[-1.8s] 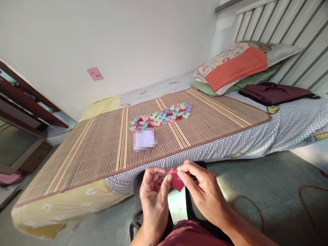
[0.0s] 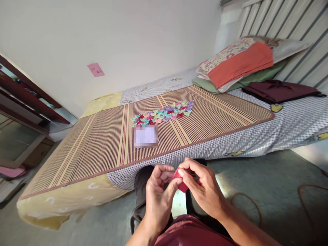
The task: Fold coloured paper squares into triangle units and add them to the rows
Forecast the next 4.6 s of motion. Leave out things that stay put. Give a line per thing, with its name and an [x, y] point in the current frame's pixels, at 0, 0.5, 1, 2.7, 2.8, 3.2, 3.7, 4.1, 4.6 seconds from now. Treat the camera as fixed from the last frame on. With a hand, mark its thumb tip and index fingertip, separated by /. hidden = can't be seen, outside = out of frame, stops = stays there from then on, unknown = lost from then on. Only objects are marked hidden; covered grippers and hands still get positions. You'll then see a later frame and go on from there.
red folded paper: [181, 180] [181, 179] [177, 175] [177, 170] [177, 169] [174, 167] [177, 166] [174, 171] [175, 175]
left hand: [180, 176]/[174, 174] [176, 172]/[178, 187] [173, 170]/[171, 178] [171, 169]/[170, 180] [171, 169]/[170, 180] [176, 173]/[173, 180] [178, 174]/[179, 183] [171, 171]/[173, 172] [169, 177]/[171, 174]
right hand: [181, 168]/[181, 179] [180, 166]/[182, 177] [176, 171]/[179, 179] [174, 178]/[178, 187] [176, 177]/[179, 187] [182, 168]/[185, 180] [178, 171]/[182, 180] [182, 169]/[177, 175] [183, 177]/[178, 176]

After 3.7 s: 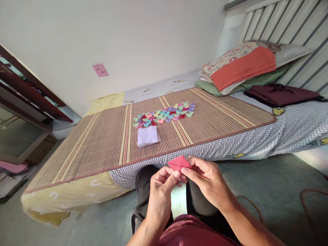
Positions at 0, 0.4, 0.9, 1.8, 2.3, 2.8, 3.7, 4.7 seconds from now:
red folded paper: [179, 164] [177, 168] [178, 172] [181, 171] [180, 172] [181, 174] [184, 176] [180, 173]
left hand: [181, 171]/[181, 180] [173, 168]/[175, 170] [172, 174]/[173, 171] [178, 174]/[178, 170] [177, 174]/[178, 172] [186, 177]/[182, 173] [183, 173]/[183, 181] [178, 168]/[178, 174]
right hand: [180, 168]/[185, 177] [185, 167]/[179, 172] [186, 174]/[181, 172] [188, 170]/[188, 174] [187, 170]/[189, 177] [184, 166]/[183, 174] [183, 166]/[184, 175] [186, 169]/[188, 183]

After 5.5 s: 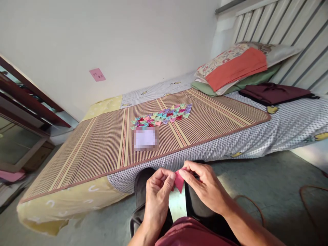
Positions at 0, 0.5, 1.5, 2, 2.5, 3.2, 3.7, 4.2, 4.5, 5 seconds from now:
red folded paper: [179, 180] [180, 183] [180, 207] [176, 196] [176, 190] [176, 196] [178, 196] [179, 200] [170, 193] [173, 194]
left hand: [175, 171]/[175, 182] [174, 175]/[174, 188] [177, 214]/[172, 217] [174, 199]/[171, 204] [172, 188]/[172, 195] [171, 188]/[172, 201] [172, 190]/[174, 200] [177, 195]/[187, 203] [173, 192]/[179, 194] [177, 195]/[170, 179]
right hand: [179, 169]/[187, 183] [178, 177]/[187, 190] [183, 218]/[197, 233] [180, 204]/[191, 218] [177, 201]/[186, 209] [178, 194]/[182, 203] [179, 192]/[181, 203] [183, 193]/[173, 198] [182, 194]/[167, 192] [174, 186]/[173, 196]

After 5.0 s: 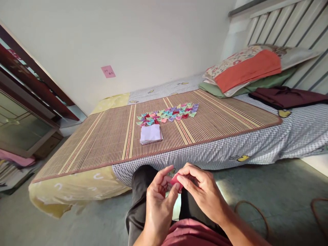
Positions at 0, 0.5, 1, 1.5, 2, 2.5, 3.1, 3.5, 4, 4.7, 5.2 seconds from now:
red folded paper: [177, 182] [180, 182] [182, 185] [181, 184] [180, 187] [185, 192] [184, 193] [182, 186] [176, 183] [181, 186] [180, 191]
left hand: [181, 182]/[175, 169] [189, 186]/[191, 198] [183, 182]/[183, 189] [185, 183]/[183, 189] [179, 183]/[182, 197] [182, 185]/[182, 198] [185, 187]/[194, 209] [186, 187]/[190, 202] [182, 186]/[181, 200] [189, 193]/[184, 202] [179, 181]/[177, 196]
right hand: [178, 174]/[177, 183] [177, 172]/[180, 184] [178, 172]/[184, 184] [177, 173]/[185, 185] [176, 178]/[182, 188] [179, 179]/[185, 191] [176, 178]/[181, 190] [180, 171]/[184, 186] [178, 181]/[193, 195] [179, 175]/[185, 188] [175, 177]/[182, 189]

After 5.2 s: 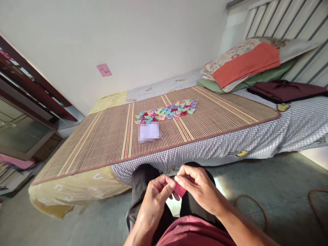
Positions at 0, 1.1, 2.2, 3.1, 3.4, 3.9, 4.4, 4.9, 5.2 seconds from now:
red folded paper: [179, 189] [175, 180] [172, 178] [169, 178] [170, 180] [177, 186] [173, 175] [175, 176] [176, 178]
left hand: [177, 179]/[176, 193] [174, 185]/[174, 182] [171, 179]/[172, 183] [167, 175]/[161, 174] [170, 175]/[168, 177] [176, 180]/[173, 187] [173, 178]/[171, 180] [175, 180]/[176, 188] [173, 179]/[172, 172]
right hand: [174, 175]/[181, 187] [177, 169]/[173, 174] [177, 177]/[177, 184] [171, 174]/[172, 180] [174, 173]/[177, 187] [172, 173]/[178, 184] [174, 178]/[182, 189] [179, 178]/[182, 187] [182, 177]/[183, 185]

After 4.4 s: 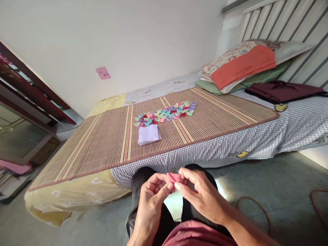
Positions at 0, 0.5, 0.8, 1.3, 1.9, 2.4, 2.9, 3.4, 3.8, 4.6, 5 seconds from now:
red folded paper: [174, 179] [176, 180] [177, 182] [173, 182] [173, 180] [174, 180] [171, 179] [169, 179] [170, 181] [170, 183] [175, 186]
left hand: [174, 182]/[172, 184] [176, 183]/[177, 192] [174, 183]/[173, 176] [171, 183]/[173, 182] [170, 186]/[173, 187] [172, 187]/[174, 192] [171, 184]/[169, 191] [170, 181]/[168, 190] [169, 181]/[168, 189] [163, 178]/[168, 185] [173, 187]/[172, 187]
right hand: [175, 182]/[183, 193] [180, 181]/[183, 191] [183, 181]/[184, 189] [179, 183]/[174, 186] [180, 182]/[177, 187] [180, 183]/[180, 190] [176, 181]/[180, 185] [173, 180]/[174, 181] [172, 182]/[176, 196] [175, 183]/[178, 197] [180, 185]/[180, 198]

